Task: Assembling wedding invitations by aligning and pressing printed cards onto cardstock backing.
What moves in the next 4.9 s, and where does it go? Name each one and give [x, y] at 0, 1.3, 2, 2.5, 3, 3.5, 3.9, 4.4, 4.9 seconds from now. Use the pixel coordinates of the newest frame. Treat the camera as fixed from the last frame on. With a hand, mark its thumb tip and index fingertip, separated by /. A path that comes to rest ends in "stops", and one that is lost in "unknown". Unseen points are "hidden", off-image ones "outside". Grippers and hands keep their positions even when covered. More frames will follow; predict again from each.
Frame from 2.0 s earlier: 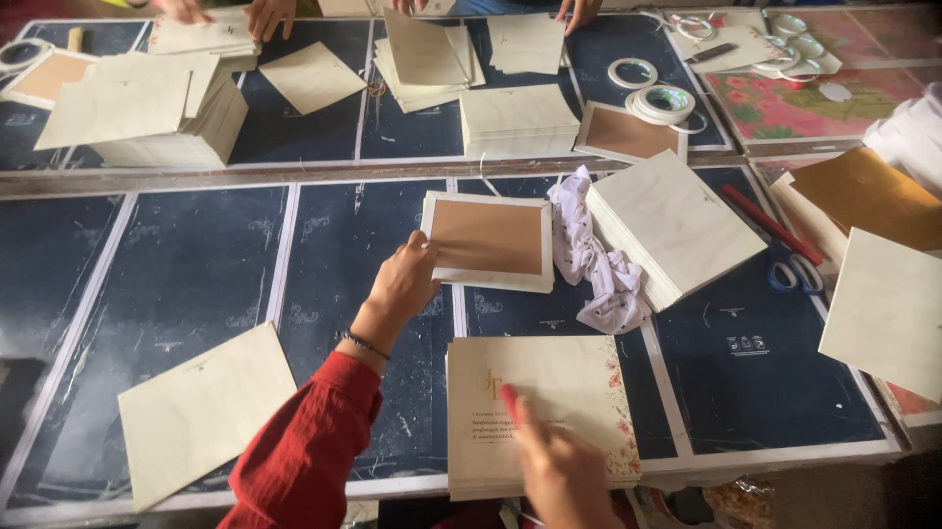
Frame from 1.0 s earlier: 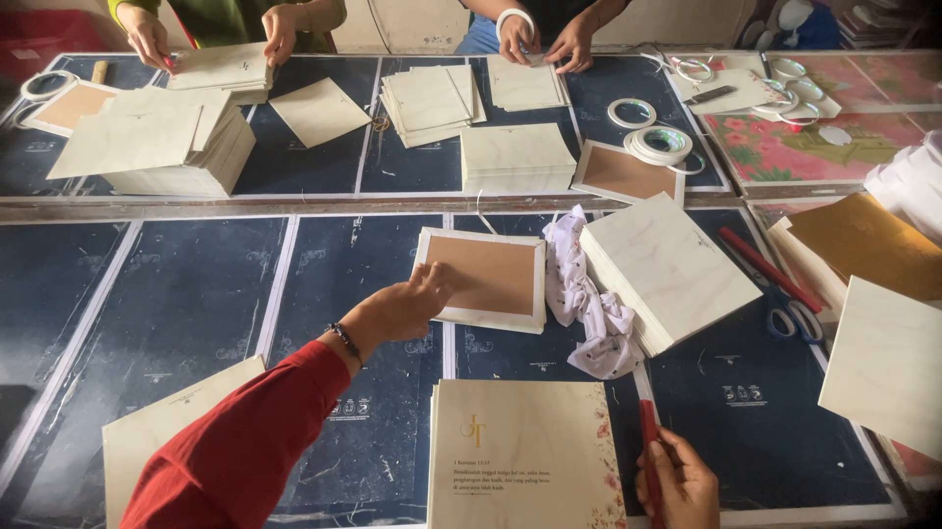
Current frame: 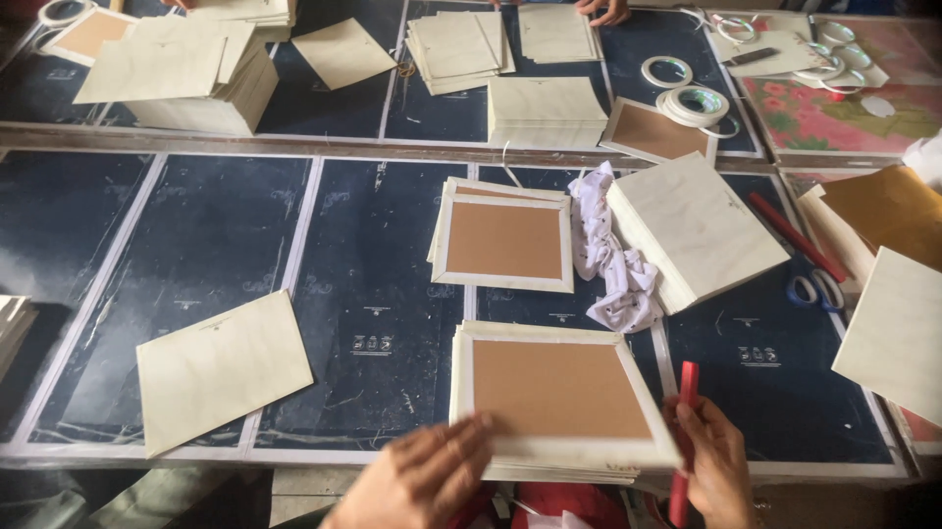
red stick-shaped pressing tool: [683, 441] [677, 450] [714, 447] [675, 443] [671, 438] [664, 434] [660, 437] [621, 420] [644, 401]
brown backing board with white border: [559, 391] [540, 395] [540, 395] hidden hidden hidden hidden hidden hidden
cream printed invitation card: [224, 370] [355, 389] [579, 385] [549, 396] [550, 395] [538, 396] [537, 399] [530, 403] [538, 403]
left hand: [483, 471]/[492, 446] [313, 361]/[336, 336] [473, 417]/[460, 421] [463, 432]/[457, 433] [466, 435]/[456, 434] [456, 438]/[443, 439] [456, 438]/[441, 442] [449, 444]/[432, 445] [461, 436]/[470, 380]
right hand: [683, 409]/[671, 399] [639, 453]/[641, 438] [679, 430]/[691, 425] [638, 428]/[652, 396] [636, 422]/[649, 391] [624, 424]/[637, 404] [622, 426]/[633, 406] [624, 439]/[615, 386] [659, 423]/[648, 395]

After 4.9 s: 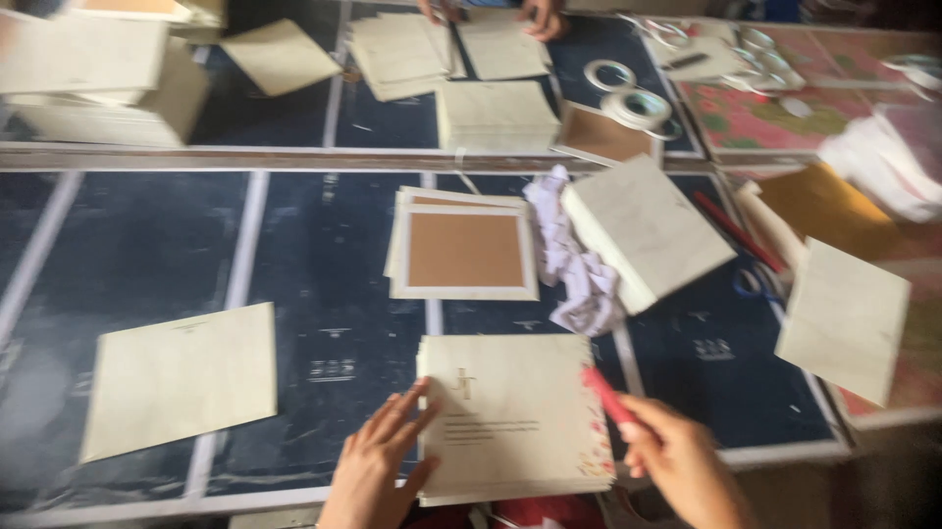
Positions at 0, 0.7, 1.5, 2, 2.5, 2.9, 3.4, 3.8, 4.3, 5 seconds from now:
red stick-shaped pressing tool: [614, 406] [545, 350] [476, 409] [633, 404] [626, 436] [634, 436] [625, 475] [658, 466] [644, 454] [641, 450]
brown backing board with white border: [465, 250] [465, 250] [469, 247] [515, 372] [526, 406] [521, 416] hidden hidden hidden hidden
cream printed invitation card: [184, 379] [184, 379] [184, 379] [184, 379] [184, 379] [172, 378] [499, 423] [545, 418] [525, 415] [515, 416]
left hand: [433, 461]/[440, 402] [438, 463]/[436, 403] [417, 285]/[422, 269] [404, 422]/[448, 397] [314, 421]/[302, 370] [194, 409]/[196, 395] [461, 442]/[414, 386] [430, 459]/[422, 471] [432, 460]/[425, 464] [425, 465]/[418, 463]
right hand: [630, 427]/[617, 400] [552, 363]/[543, 321] [474, 417]/[479, 390] [635, 416]/[638, 394] [596, 453]/[617, 449] [601, 445]/[617, 441] [576, 479]/[619, 520] [628, 456]/[649, 477] [609, 441]/[617, 401] [606, 442]/[614, 419]

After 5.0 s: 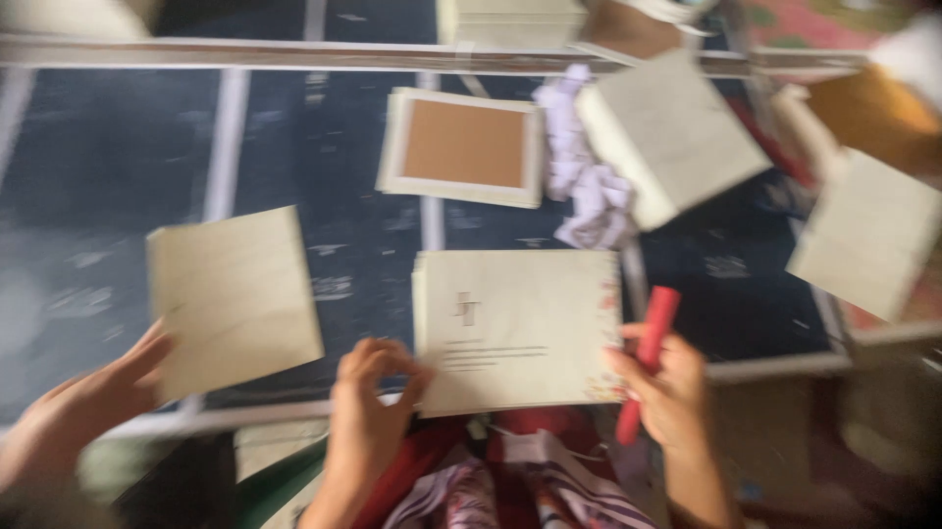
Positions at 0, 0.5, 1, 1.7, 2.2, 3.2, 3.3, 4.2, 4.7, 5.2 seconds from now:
red stick-shaped pressing tool: [646, 363] [639, 364] [601, 351] [631, 313] [431, 288] [472, 326] [469, 327] [703, 380] [621, 355] [673, 368]
brown backing board with white border: [465, 144] [465, 144] [465, 144] [465, 144] [465, 144] [463, 145] [461, 146] [541, 327] [524, 326] [522, 329]
left hand: [427, 377]/[419, 374] [420, 378]/[410, 382] [415, 380]/[391, 388] [441, 392]/[438, 328] [436, 390]/[428, 324] [382, 178]/[413, 164] [386, 181]/[399, 179] [453, 367]/[480, 353] [469, 415]/[437, 348] [290, 346]/[289, 336]
right hand: [611, 355]/[621, 333] [600, 359]/[610, 340] [602, 369]/[596, 320] [641, 332]/[637, 297] [434, 307]/[423, 264] [504, 354]/[478, 307] [477, 350]/[474, 306] [690, 350]/[674, 327] [602, 397]/[607, 347] [638, 386]/[651, 383]

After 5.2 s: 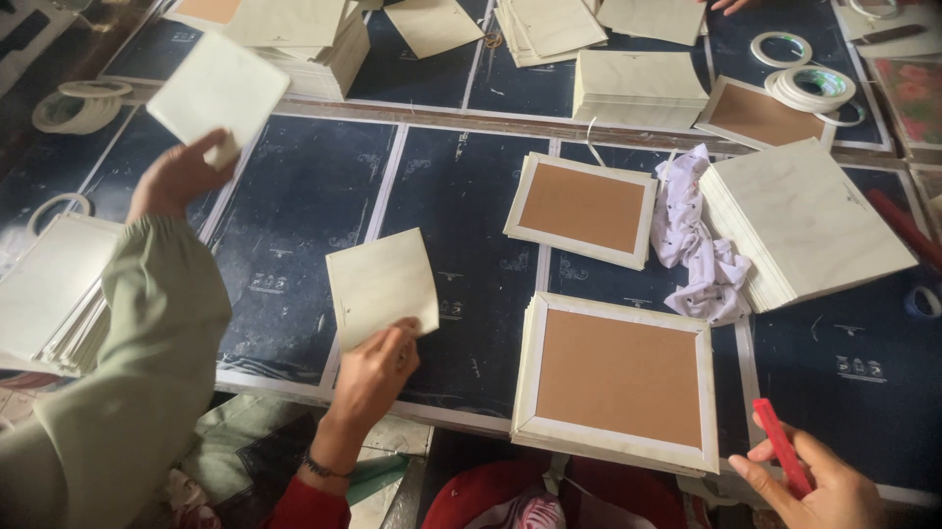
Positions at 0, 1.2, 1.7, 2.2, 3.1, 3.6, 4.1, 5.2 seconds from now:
red stick-shaped pressing tool: [784, 451] [771, 459] [754, 456] [747, 451] [690, 416] [683, 421] [700, 349] [689, 381]
cream printed invitation card: [383, 289] [630, 369] [618, 374] [617, 374] stops
left hand: [415, 344]/[416, 335] [532, 387]/[525, 390] [528, 390]/[523, 391] [520, 393]/[515, 391] [509, 401]/[494, 402] [518, 397]/[529, 343] [522, 396]/[535, 343] [520, 236]/[540, 208]
right hand: [740, 462]/[756, 462] [731, 426]/[745, 401] [716, 428]/[729, 401] [705, 430]/[720, 411] [695, 432]/[696, 381] [682, 441]/[683, 389] [698, 358]/[707, 326] [685, 407]/[703, 367]

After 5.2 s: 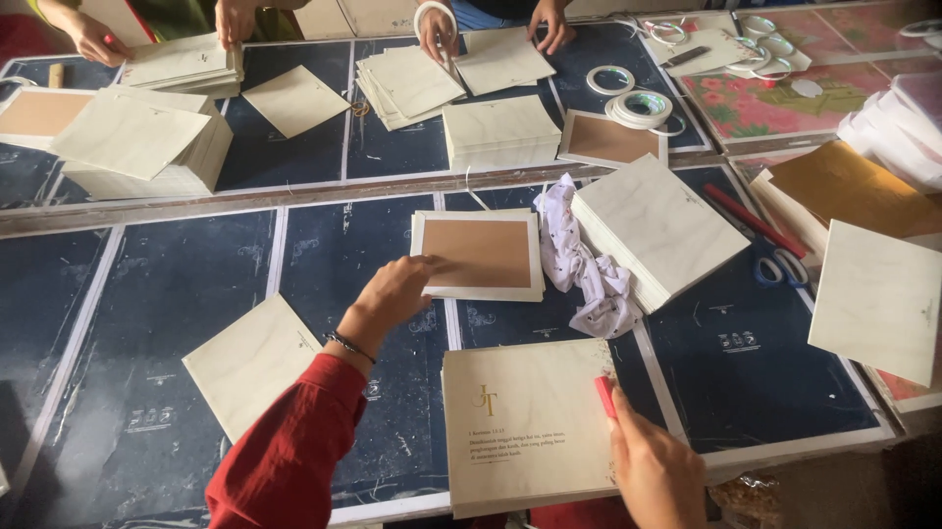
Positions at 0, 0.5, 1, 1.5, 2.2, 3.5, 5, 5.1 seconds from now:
red stick-shaped pressing tool: [608, 403] [590, 410] [695, 413] [722, 431] [652, 435] outside [688, 466] [688, 465]
brown backing board with white border: [475, 253] [476, 254] [476, 253] [481, 297] [548, 415] [475, 487] hidden hidden
cream printed invitation card: [253, 363] [253, 363] [253, 363] [253, 363] [253, 363] [477, 457] [543, 423] [543, 422]
left hand: [425, 296]/[438, 264] [412, 284]/[430, 278] [432, 312]/[432, 264] [409, 300]/[420, 295] [508, 503]/[444, 427] [410, 493]/[421, 509] [462, 471]/[453, 470] [463, 470]/[453, 471]
right hand: [611, 429]/[616, 387] [594, 435]/[593, 387] [700, 425]/[698, 395] [697, 429]/[694, 409] [638, 490]/[639, 422] outside/[513, 469] [640, 440]/[644, 414] [641, 440]/[646, 412]

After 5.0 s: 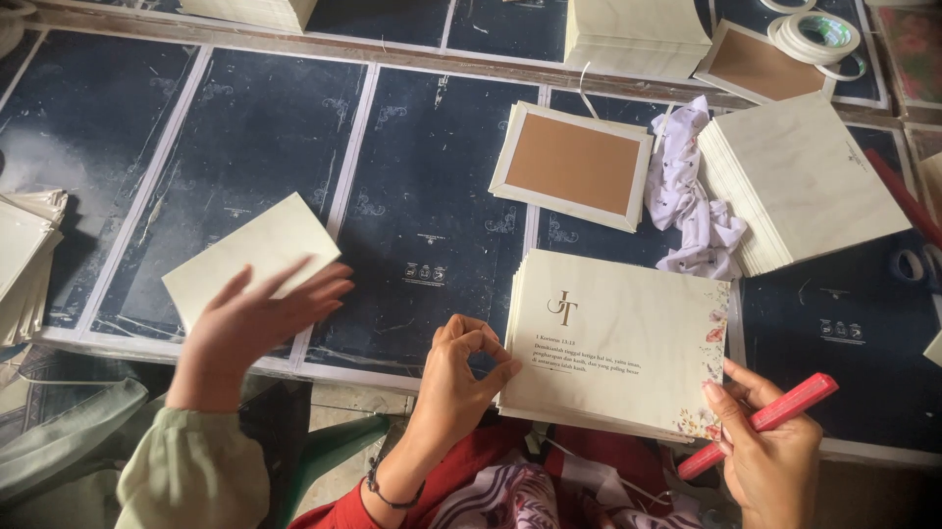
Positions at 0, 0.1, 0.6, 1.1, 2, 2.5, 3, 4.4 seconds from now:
red stick-shaped pressing tool: [758, 425] [758, 423] [747, 417] [742, 420] [730, 379] [528, 279] [555, 305] [770, 428]
brown backing board with white border: [573, 165] [573, 165] [573, 165] [573, 165] [573, 165] [573, 165] [573, 165] [615, 361]
cream printed invitation card: [614, 344] [614, 343] [597, 346] stops
left hand: [518, 366]/[508, 363] [519, 366]/[508, 364] [504, 366]/[493, 366] [500, 370]/[486, 370] [508, 370]/[521, 309] [504, 374]/[519, 313] [507, 230]/[516, 208] [539, 425]/[539, 398]
right hand: [711, 388]/[722, 364] [712, 388]/[724, 362] [692, 391]/[706, 373] [692, 392]/[705, 377] [732, 406]/[735, 362] [527, 297]/[530, 260] [550, 288]/[564, 370] [719, 450]/[739, 387]

